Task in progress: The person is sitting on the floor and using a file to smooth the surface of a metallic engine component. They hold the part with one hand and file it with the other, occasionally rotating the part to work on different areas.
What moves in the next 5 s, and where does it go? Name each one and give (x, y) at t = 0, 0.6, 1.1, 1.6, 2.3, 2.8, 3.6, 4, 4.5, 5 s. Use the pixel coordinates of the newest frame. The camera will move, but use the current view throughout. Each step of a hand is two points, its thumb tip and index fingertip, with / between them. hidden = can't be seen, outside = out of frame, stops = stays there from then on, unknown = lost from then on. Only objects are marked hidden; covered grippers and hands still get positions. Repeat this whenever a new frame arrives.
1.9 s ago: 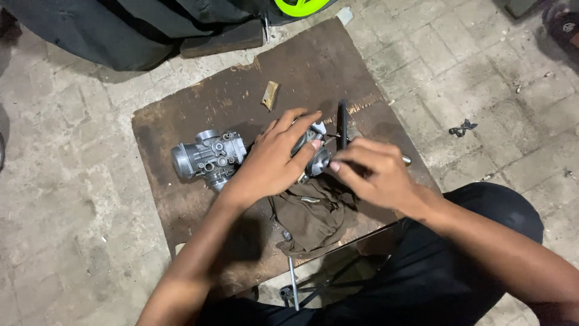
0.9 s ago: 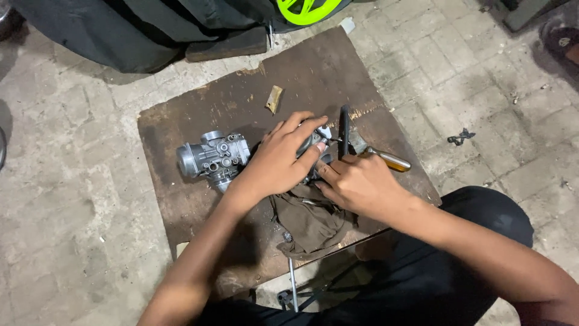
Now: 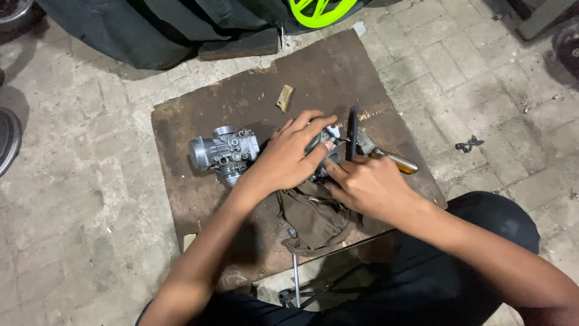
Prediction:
right hand: (334, 183)/(329, 162) (335, 179)/(330, 162) (336, 176)/(327, 159) stops

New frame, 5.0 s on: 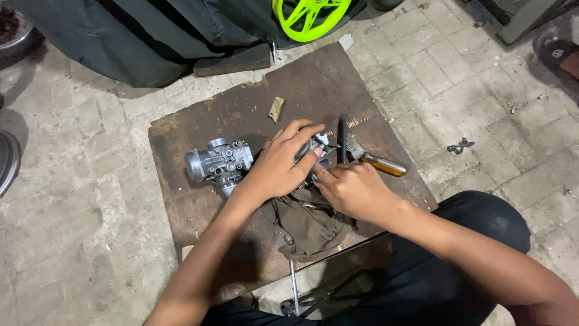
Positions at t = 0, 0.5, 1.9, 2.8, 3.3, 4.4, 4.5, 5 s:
right hand: (323, 181)/(315, 165) (328, 178)/(311, 161) (325, 188)/(317, 166) (328, 182)/(321, 174) (332, 175)/(332, 176) (331, 175)/(328, 173) (331, 172)/(330, 170) (326, 178)/(322, 180)

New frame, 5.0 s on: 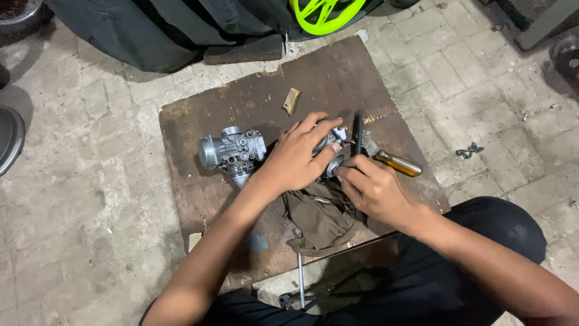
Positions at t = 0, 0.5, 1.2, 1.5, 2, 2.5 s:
right hand: (342, 171)/(338, 173) (345, 168)/(343, 170) (344, 171)/(340, 174) (348, 169)/(345, 173) (345, 172)/(346, 178) (354, 167)/(350, 170)

